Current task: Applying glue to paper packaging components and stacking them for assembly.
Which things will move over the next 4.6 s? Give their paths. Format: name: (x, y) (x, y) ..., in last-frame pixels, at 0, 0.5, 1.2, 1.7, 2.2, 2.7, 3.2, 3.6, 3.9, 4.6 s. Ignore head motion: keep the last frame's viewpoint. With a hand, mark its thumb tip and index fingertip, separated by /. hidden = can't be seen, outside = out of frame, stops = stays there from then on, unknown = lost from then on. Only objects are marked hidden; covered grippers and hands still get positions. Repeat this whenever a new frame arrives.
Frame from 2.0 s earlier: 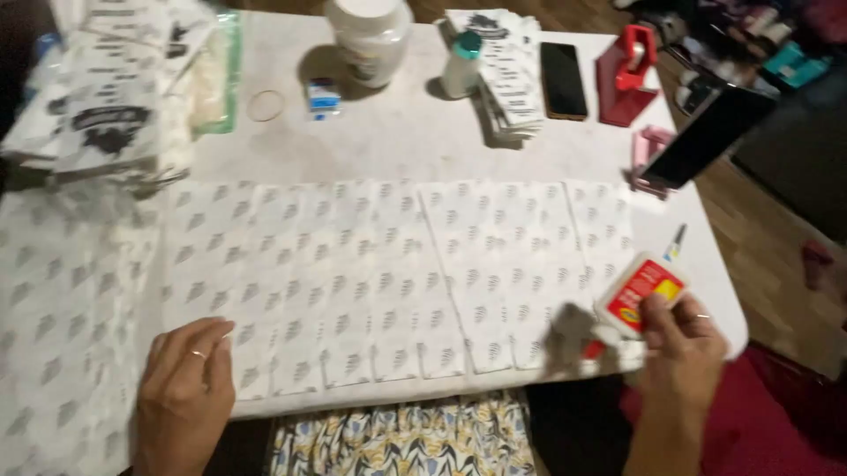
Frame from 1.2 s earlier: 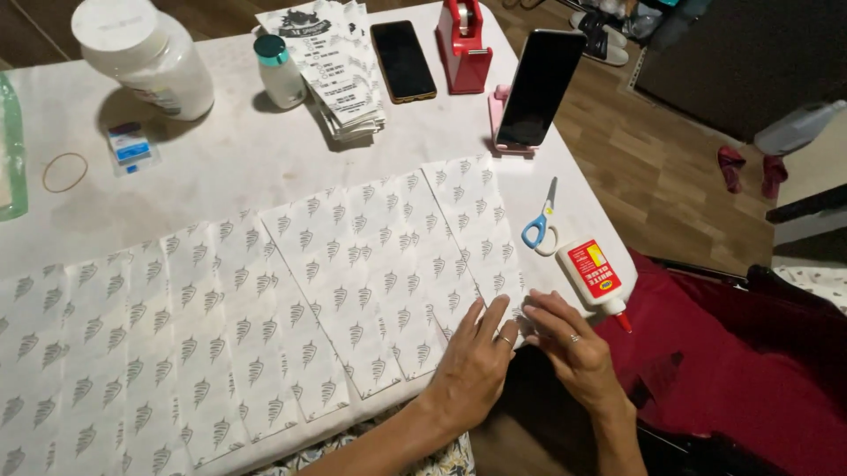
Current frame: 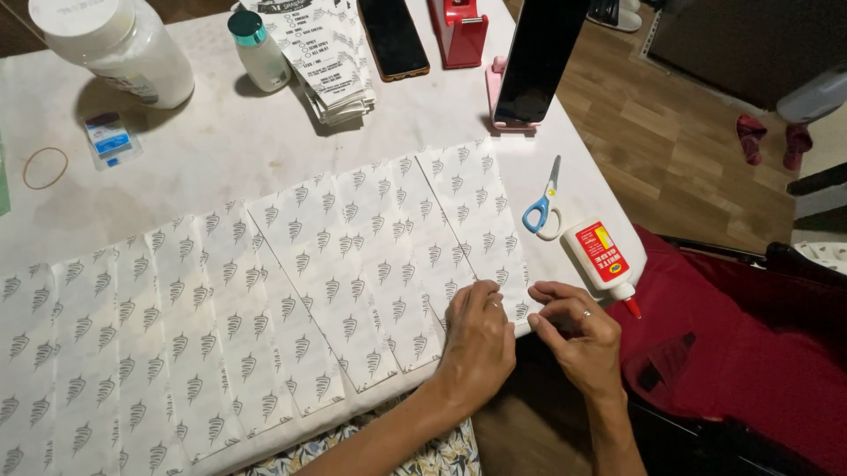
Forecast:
left hand: (504, 321)/(504, 302) (483, 334)/(505, 303) (497, 327)/(510, 302) (459, 359)/(464, 322) (469, 359)/(470, 328) (469, 350)/(464, 343) (459, 347)/(462, 318) (466, 346)/(465, 323) (445, 352)/(465, 320) (426, 386)/(423, 354)
right hand: (532, 315)/(540, 320) (535, 309)/(538, 298) (530, 307)/(540, 294) (521, 323)/(509, 299) (497, 352)/(487, 338) (495, 342)/(493, 338) (485, 333)/(494, 319) (494, 328)/(494, 326) (469, 340)/(493, 319) (443, 374)/(437, 360)

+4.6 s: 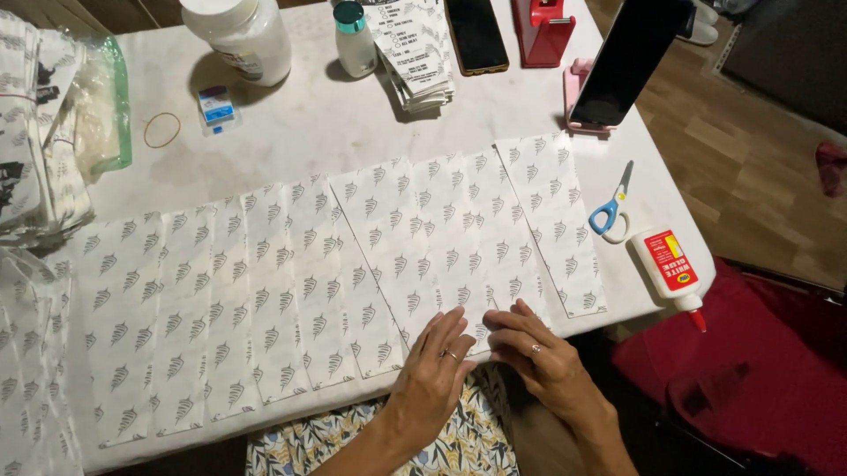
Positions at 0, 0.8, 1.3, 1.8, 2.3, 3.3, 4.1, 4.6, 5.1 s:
left hand: (475, 365)/(477, 333) (472, 346)/(473, 344) (478, 346)/(470, 330) (469, 348)/(471, 324) (426, 375)/(418, 340) (422, 362)/(421, 355) (423, 361)/(423, 339) (405, 381)/(398, 359) (380, 392)/(371, 367)
right hand: (497, 353)/(492, 339) (494, 337)/(501, 340) (495, 332)/(499, 329) (478, 341)/(495, 328) (454, 366)/(448, 339) (442, 355)/(450, 355) (443, 349)/(443, 340) (451, 351)/(434, 334) (397, 378)/(390, 365)

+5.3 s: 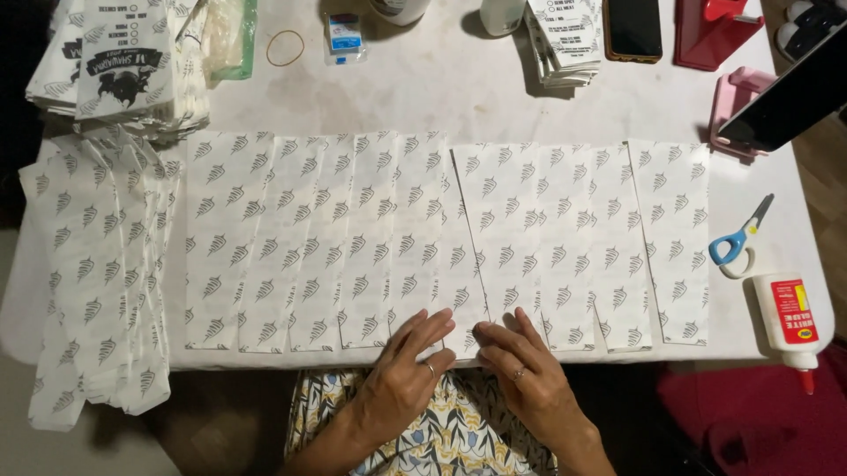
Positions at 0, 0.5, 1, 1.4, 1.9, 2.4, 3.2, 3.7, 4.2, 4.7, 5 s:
left hand: (448, 362)/(451, 352) (453, 347)/(451, 346) (441, 349)/(452, 329) (446, 348)/(454, 323) (446, 359)/(445, 341) (406, 362)/(400, 340) (400, 351)/(399, 353) (405, 348)/(398, 343) (409, 345)/(402, 323) (395, 356)/(396, 344) (353, 358)/(353, 329)
right hand: (486, 361)/(482, 348) (480, 348)/(484, 345) (493, 342)/(486, 335) (493, 339)/(484, 337) (488, 346)/(475, 332) (429, 361)/(423, 341) (429, 348)/(429, 347) (415, 346)/(424, 330) (433, 346)/(426, 331) (437, 346)/(421, 335) (382, 366)/(363, 329)

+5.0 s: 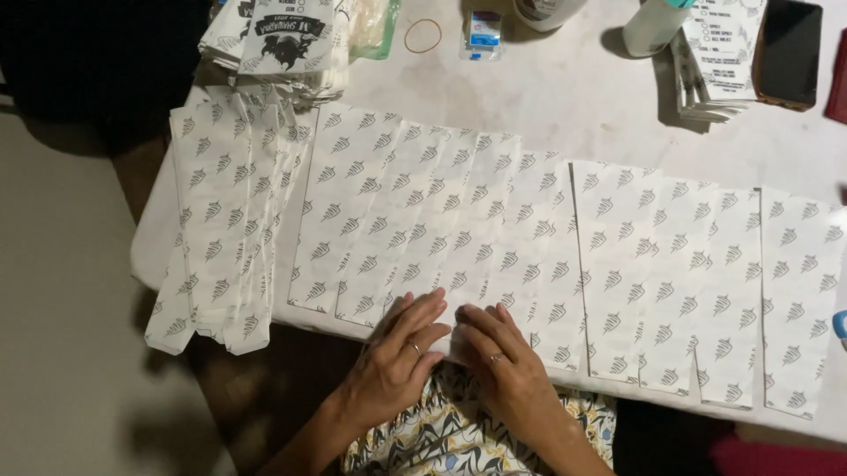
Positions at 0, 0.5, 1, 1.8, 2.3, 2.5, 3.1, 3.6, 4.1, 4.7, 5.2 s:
left hand: (443, 349)/(450, 321) (435, 349)/(438, 337) (443, 340)/(438, 341) (436, 339)/(436, 323) (420, 343)/(427, 331) (394, 340)/(393, 315) (390, 341)/(385, 322) (386, 331)/(379, 327) (390, 330)/(377, 323) (396, 326)/(382, 314) unknown
right hand: (464, 362)/(461, 323) (466, 362)/(469, 349) (464, 352)/(469, 347) (470, 346)/(464, 326) (468, 348)/(464, 323) (415, 356)/(410, 322) (413, 352)/(412, 337) (430, 344)/(409, 340) (412, 339)/(418, 338) (421, 335)/(413, 323) (406, 335)/(415, 315)

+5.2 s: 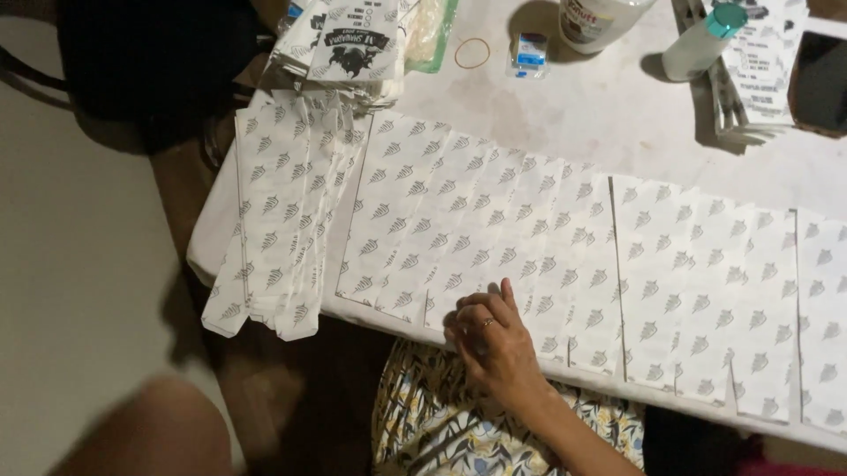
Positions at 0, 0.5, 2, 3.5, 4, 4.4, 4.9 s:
right hand: (446, 338)/(457, 318) (450, 347)/(453, 321) (409, 328)/(403, 320) (358, 314)/(355, 301) (361, 319)/(352, 304) (367, 311)/(362, 305) (351, 298)/(359, 297)

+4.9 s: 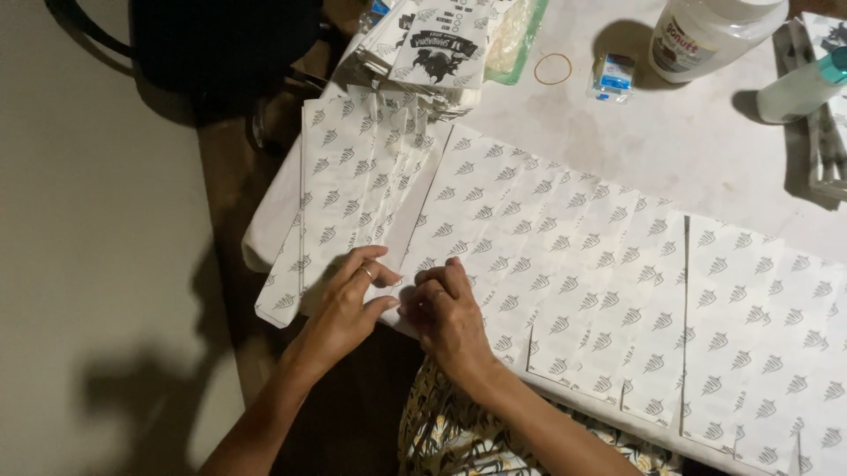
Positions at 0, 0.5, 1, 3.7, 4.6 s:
left hand: (395, 300)/(389, 286) (401, 302)/(393, 279) (390, 290)/(387, 273) (698, 337)/(641, 268) (524, 375)/(527, 334)
right hand: (405, 300)/(413, 301) (428, 319)/(422, 290) (422, 300)/(422, 292) (685, 344)/(765, 303) (773, 468)/(812, 457)

